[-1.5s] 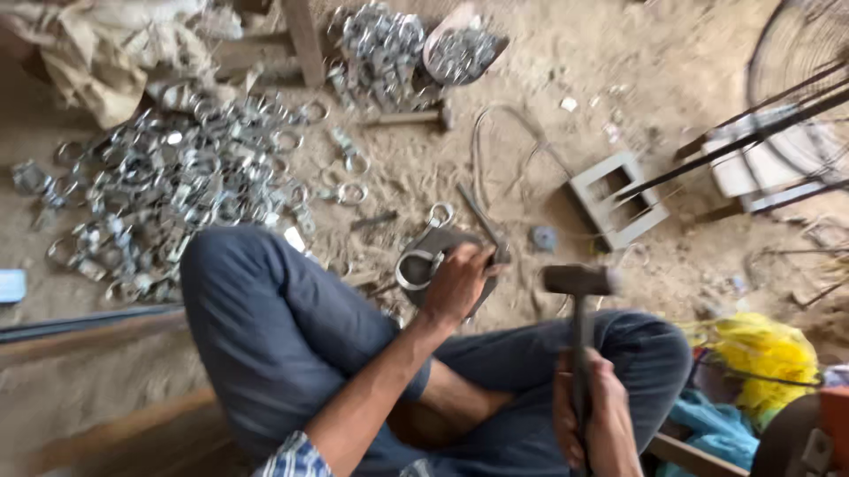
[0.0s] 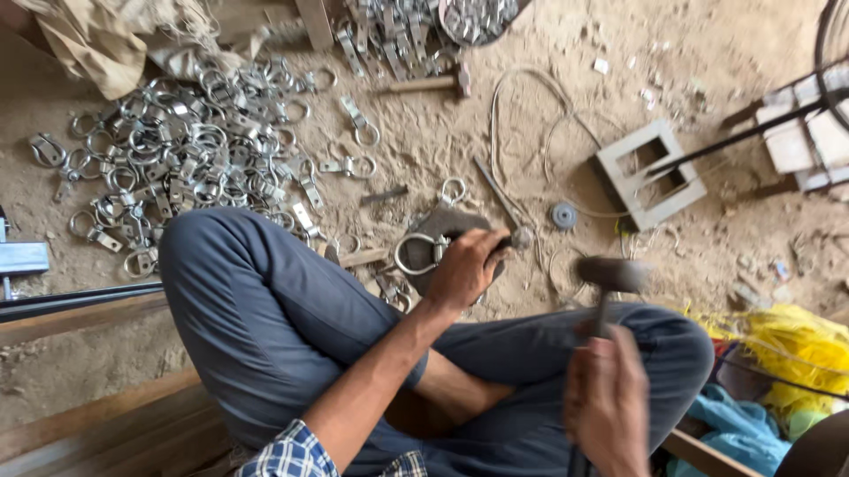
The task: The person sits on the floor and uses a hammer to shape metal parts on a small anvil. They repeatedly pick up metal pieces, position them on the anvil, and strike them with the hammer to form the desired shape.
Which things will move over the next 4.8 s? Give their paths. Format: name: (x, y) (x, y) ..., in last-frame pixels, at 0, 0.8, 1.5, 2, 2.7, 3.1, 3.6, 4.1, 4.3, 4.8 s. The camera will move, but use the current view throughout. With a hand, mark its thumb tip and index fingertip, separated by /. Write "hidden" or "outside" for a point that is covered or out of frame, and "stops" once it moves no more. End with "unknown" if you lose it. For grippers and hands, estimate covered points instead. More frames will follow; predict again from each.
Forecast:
steel-handled hammer: (601, 325) (585, 365) (606, 351) (592, 350) (551, 312) (621, 378) (631, 361) (629, 350) (625, 351) (554, 344)
steel chisel: (507, 242) (471, 242) (478, 255) (504, 255) (504, 257) (472, 253) (466, 251) (476, 257) (481, 257) (499, 264)
left hand: (509, 251)/(509, 233) (490, 244)/(479, 241) (506, 258)/(499, 240) (509, 263)/(507, 241) (505, 273)/(507, 250) (495, 254)/(487, 254) (496, 254)/(493, 238) (503, 260)/(497, 245) (499, 263)/(496, 252) (501, 268)/(501, 250)
right hand: (605, 343)/(583, 341) (605, 375)/(565, 378) (620, 360)/(583, 368) (598, 358)/(570, 368) (544, 354)/(555, 340) (668, 396)/(600, 388) (673, 367)/(606, 370) (674, 362)/(604, 364) (664, 360)/(601, 363) (556, 358)/(541, 367)

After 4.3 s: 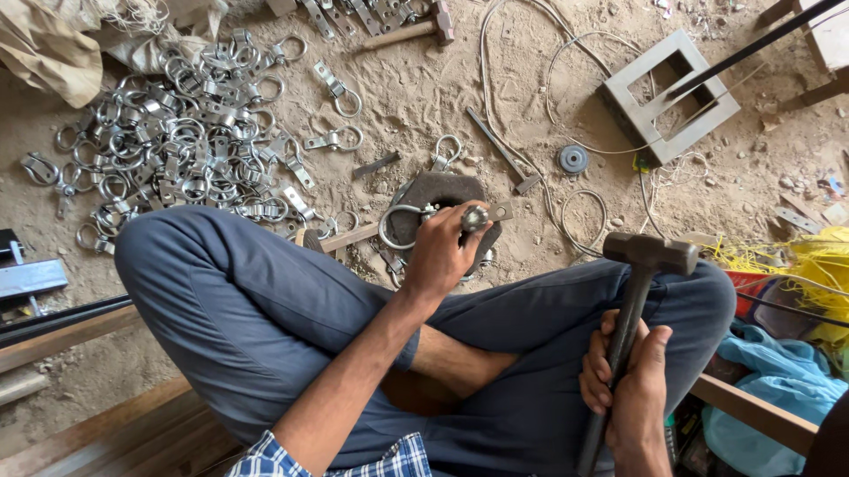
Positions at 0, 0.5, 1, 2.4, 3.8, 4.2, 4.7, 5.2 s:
steel-handled hammer: (629, 315) (547, 314) (524, 313) (585, 342) (588, 348) (596, 338) (594, 338) (586, 318)
steel chisel: (468, 223) (487, 229) (481, 235) (490, 233) (401, 187) (380, 173) (543, 217) (370, 214)
metal ring with strap bracket: (427, 219) (422, 228) (419, 235) (425, 227) (434, 229) (440, 227) (474, 234) (448, 239)
left hand: (488, 228)/(485, 215) (489, 233)/(487, 213) (486, 249)/(488, 221) (491, 235)/(494, 215) (412, 211)/(422, 217) (384, 206)/(373, 191) (525, 192)/(511, 200) (402, 273)/(366, 238)
right hand: (673, 324)/(603, 329) (548, 330)/(535, 339) (522, 328)/(515, 346) (590, 355)/(560, 369) (603, 357)/(561, 366) (613, 344)/(571, 356) (612, 346)/(570, 357) (564, 330)/(563, 325)

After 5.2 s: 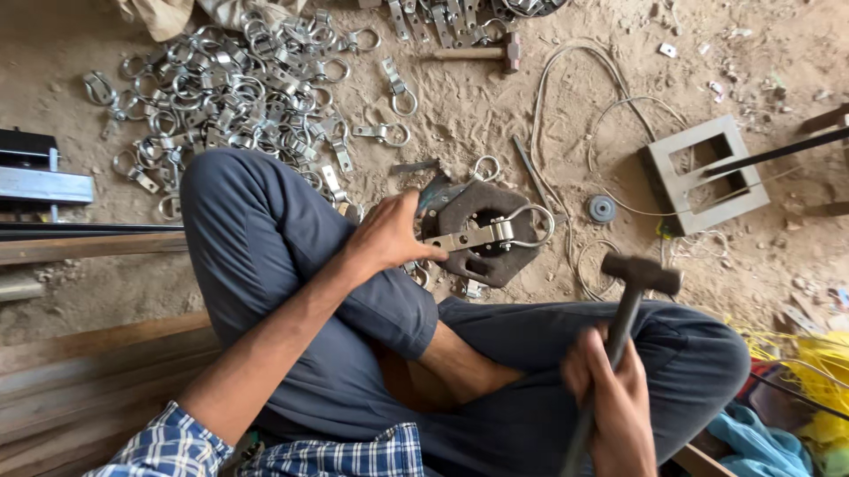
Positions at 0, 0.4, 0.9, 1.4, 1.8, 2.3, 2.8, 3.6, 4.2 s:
steel-handled hammer: (620, 331) (572, 266) (567, 260) (580, 265) (576, 262) (585, 256) (567, 259) stops
steel chisel: (428, 193) (418, 182) (421, 168) (430, 191) (429, 212) (427, 210) (431, 208) (434, 208) (439, 216)
left hand: (445, 255)/(418, 215) (425, 215)/(415, 206) (425, 179)/(420, 202) (445, 218)/(446, 203) (449, 229)/(446, 210) (449, 222)/(447, 206) (453, 221)/(452, 204) (457, 218)/(459, 205) (465, 229)/(459, 210)
right hand: (595, 338)/(594, 335) (549, 271)/(558, 258) (543, 276)/(553, 263) (556, 269)/(566, 258) (552, 267)/(561, 255) (556, 258)/(572, 250) (539, 249)/(556, 249) stops

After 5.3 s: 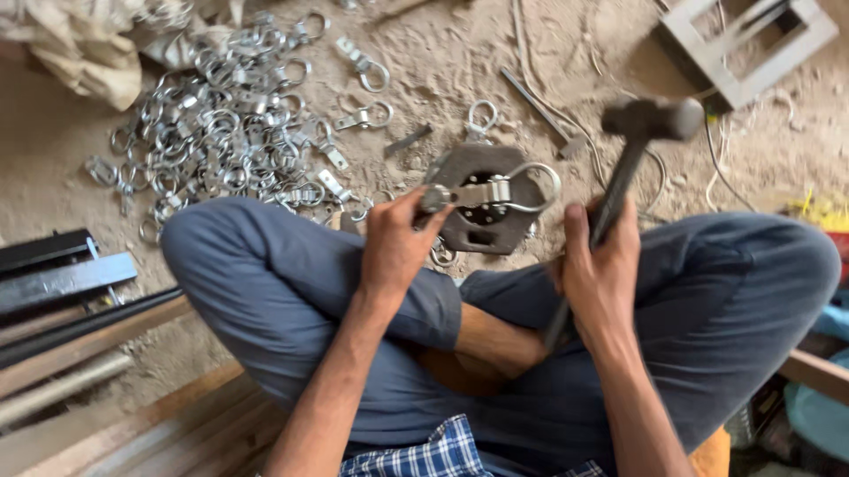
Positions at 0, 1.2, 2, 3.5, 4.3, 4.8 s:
steel-handled hammer: (620, 186) (573, 305) (593, 299) (767, 316) (627, 281) (623, 278)
steel chisel: (430, 203) (424, 202) (409, 204) (442, 203) (401, 208) (414, 206)
metal ring with strap bracket: (496, 192) (477, 204) (480, 202) (480, 200) (479, 203) (487, 197)
left hand: (451, 209)/(441, 191) (439, 211)/(435, 201) (427, 215)/(412, 206) (449, 214)/(439, 185) (426, 209)/(420, 195) (442, 211)/(434, 197)
right hand: (574, 212)/(583, 214) (584, 317)/(556, 332) (603, 300)/(576, 318) (638, 346)/(608, 328) (643, 284)/(605, 307) (645, 276)/(601, 305)

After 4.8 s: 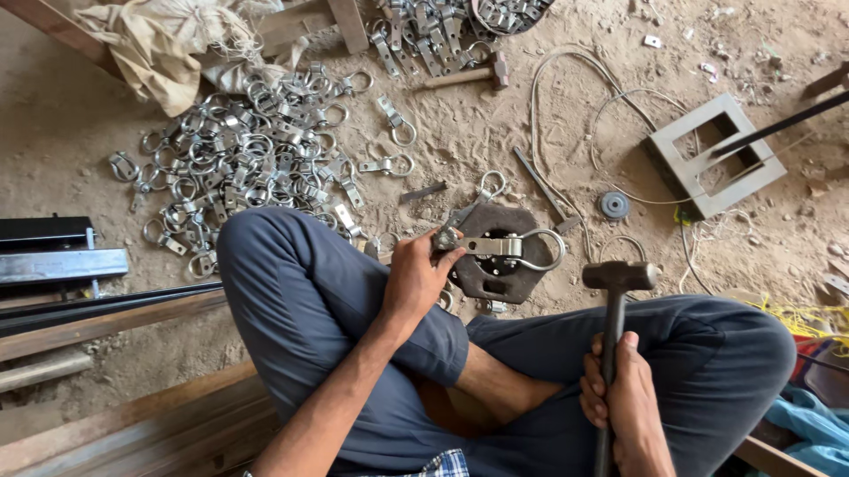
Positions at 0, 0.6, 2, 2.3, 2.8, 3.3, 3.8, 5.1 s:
steel-handled hammer: (614, 331) (762, 277) (585, 347) (569, 339) (496, 281) (599, 362) (586, 366) (603, 364)
steel chisel: (442, 244) (467, 253) (438, 240) (450, 238) (460, 247) (434, 246) (453, 256) (407, 428)
metal ring with strap bracket: (508, 246) (495, 256) (503, 257) (498, 253) (493, 260) (498, 258) (505, 256) (495, 263)
left hand: (467, 252)/(460, 239) (469, 263)/(465, 241) (460, 248)/(452, 240) (463, 247)/(456, 238) (461, 251)/(458, 238) (457, 253)/(448, 245) (466, 265)/(459, 254) (380, 450)/(377, 432)
right hand: (633, 332)/(594, 354) (565, 338)/(572, 341) (613, 349)/(566, 365) (581, 342)/(551, 362) (556, 319)/(527, 332) (612, 377)/(574, 393) (606, 375)/(564, 395) (615, 375)/(577, 390)

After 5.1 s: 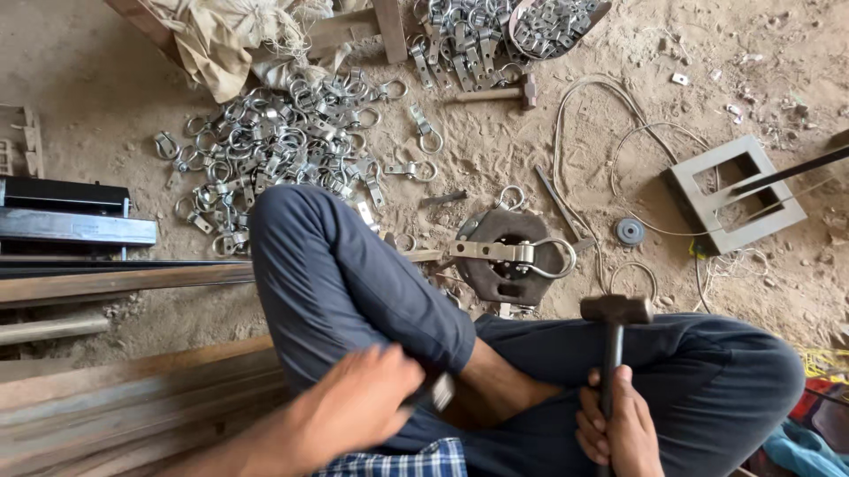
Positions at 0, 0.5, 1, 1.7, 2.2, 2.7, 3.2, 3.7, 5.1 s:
steel-handled hammer: (613, 358) (615, 356) (628, 360) (598, 355) (599, 309) (633, 300) (646, 309) (576, 279) (603, 213)
steel chisel: (424, 395) (396, 425) stops
metal ring with strap bracket: (519, 253) (519, 253) (575, 235) (497, 237) (495, 249) (494, 258) (491, 264) (496, 254) (478, 231)
left hand: (398, 411)/(397, 395) (544, 317)/(531, 304) (556, 231)/(557, 229) (445, 217)/(455, 230) (447, 228)/(454, 242) (447, 231)/(454, 241) (450, 233)/(456, 238) (458, 226)/(466, 231) (440, 252)/(443, 201)
right hand: (624, 368)/(586, 381) (636, 366)/(593, 375) (639, 364)/(602, 375) (582, 366)/(600, 349) (566, 325)/(554, 329) (616, 325)/(574, 345) (648, 321)/(614, 321) (556, 301)/(571, 275) (599, 221)/(618, 233)

